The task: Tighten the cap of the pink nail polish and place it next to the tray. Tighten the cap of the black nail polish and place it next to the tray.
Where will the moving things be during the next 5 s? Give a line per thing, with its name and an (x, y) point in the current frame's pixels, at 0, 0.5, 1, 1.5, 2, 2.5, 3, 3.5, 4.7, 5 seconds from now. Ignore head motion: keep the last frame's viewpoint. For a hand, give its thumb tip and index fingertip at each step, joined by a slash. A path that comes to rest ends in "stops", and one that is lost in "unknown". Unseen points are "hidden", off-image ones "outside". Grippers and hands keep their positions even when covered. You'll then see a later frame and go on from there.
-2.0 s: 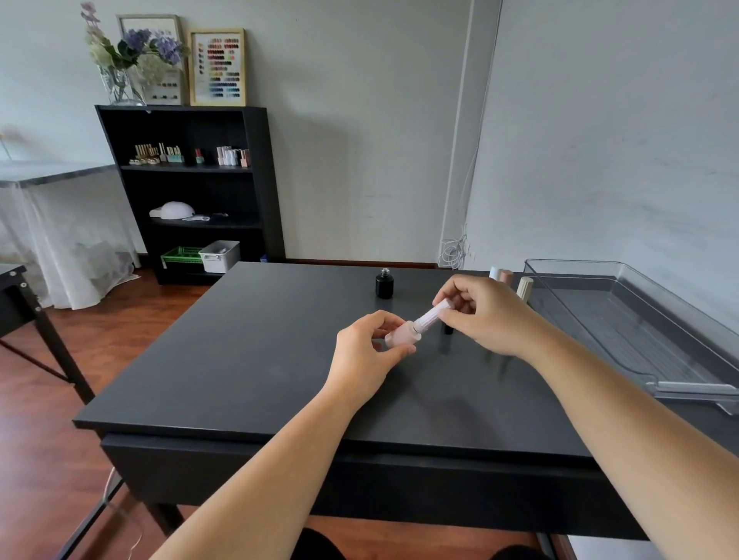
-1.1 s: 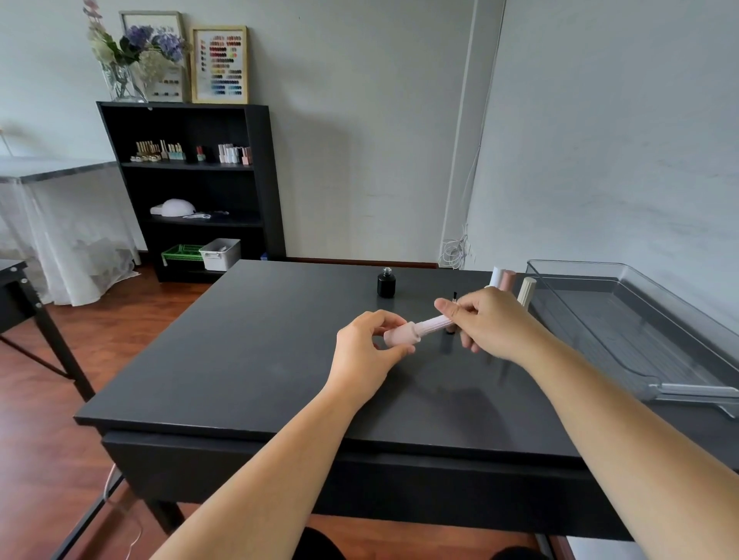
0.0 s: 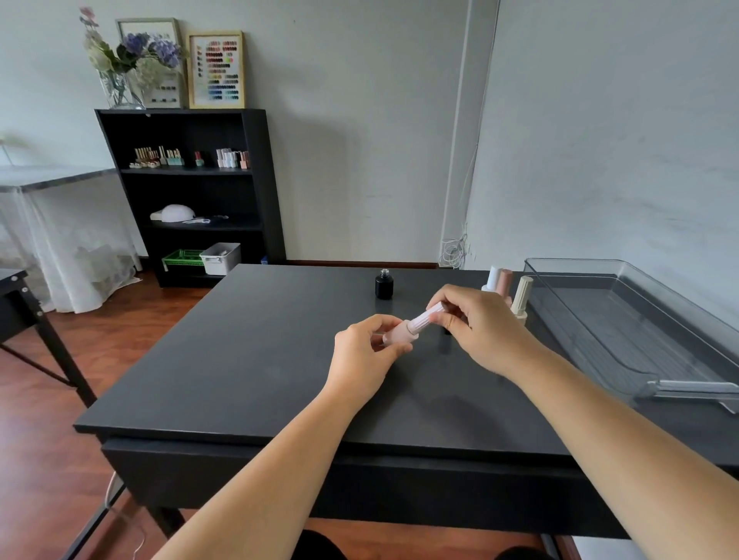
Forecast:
pale pink nail polish bottle: (403, 334) (425, 290) (467, 288) stops
black nail polish bottle: (383, 286) (383, 286) (383, 286) (385, 280) (395, 288) (385, 313) (390, 319) (389, 322) (398, 330) (398, 329)
black brush cap: (447, 325) (447, 325) (447, 325) (447, 325) (447, 325) (444, 317) (460, 315) (448, 319) (429, 330) (427, 329)
left hand: (409, 344)/(408, 324) (424, 312)/(407, 276) (397, 289)/(370, 266) (394, 283)/(381, 271) (405, 293)/(396, 280) (398, 320)/(386, 304) (399, 328)/(394, 309) (400, 333)/(396, 308) (406, 341)/(411, 315) (408, 340)/(411, 313)
right hand: (430, 313)/(432, 317) (456, 258)/(454, 262) (467, 252)/(480, 254) (464, 261)/(470, 255) (451, 304)/(461, 292) (436, 314)/(443, 312) (456, 311)/(441, 300) (446, 318)/(448, 313) (432, 329)/(431, 324) (440, 314)/(441, 345)

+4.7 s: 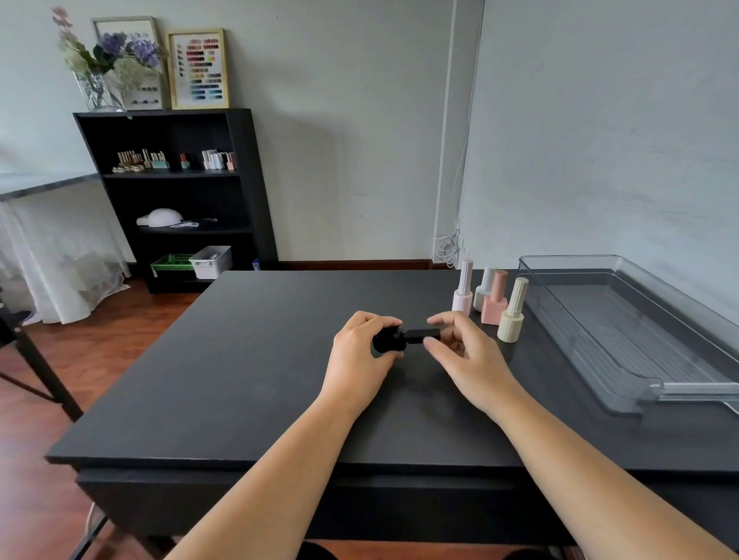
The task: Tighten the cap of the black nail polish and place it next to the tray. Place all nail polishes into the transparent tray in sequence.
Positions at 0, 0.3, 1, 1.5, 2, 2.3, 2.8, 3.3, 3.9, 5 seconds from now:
black nail polish bottle: (389, 339) (389, 339) (391, 341) (395, 345) (396, 342) (406, 341) (548, 276) (623, 278) (631, 259) (629, 271)
black brush cap: (423, 336) (420, 335) (419, 339) (422, 344) (421, 340) (431, 335) (567, 253) (627, 258) (633, 241) hidden
cream nail polish bottle: (510, 322) (510, 322) (510, 322) (510, 322) (510, 322) (510, 322) (510, 322) (511, 323) (588, 263) (609, 269)
left hand: (399, 351)/(403, 322) (401, 349)/(403, 321) (403, 353)/(407, 325) (408, 358)/(412, 328) (407, 356)/(410, 325) (419, 351)/(416, 322) (497, 304)/(486, 262) (524, 292)/(516, 292) (599, 230)/(594, 230) (530, 217)/(522, 210)
right hand: (425, 337)/(424, 332) (433, 321)/(436, 353) (429, 331)/(427, 344) (429, 328)/(436, 358) (424, 334)/(429, 341) (435, 321)/(440, 343) (563, 229)/(565, 246) (616, 237)/(619, 249) (624, 235)/(622, 238) (567, 232)/(566, 226)

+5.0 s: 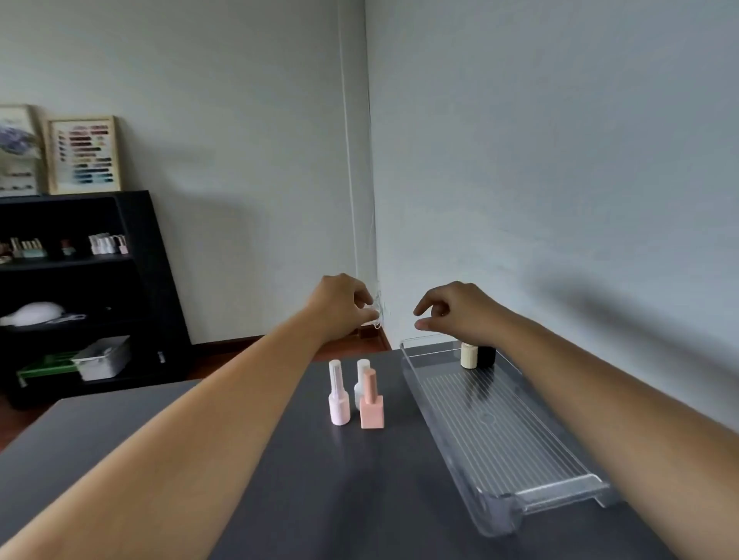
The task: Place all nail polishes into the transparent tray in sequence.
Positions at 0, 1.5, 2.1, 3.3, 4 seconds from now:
pale pink nail polish bottle: (339, 405) (421, 358) stops
square coral nail polish bottle: (372, 410) (446, 351) stops
white nail polish bottle: (360, 393) (360, 393) hidden (390, 352) (407, 361)
left hand: (377, 311)/(371, 302) (420, 318)/(422, 320) (428, 321)/(427, 315) (387, 320)/(391, 311) (411, 340)/(414, 333)
right hand: (413, 324)/(414, 316) (442, 322)/(438, 321) (438, 319)/(435, 316) (439, 431)/(440, 388) (438, 427)/(440, 385)

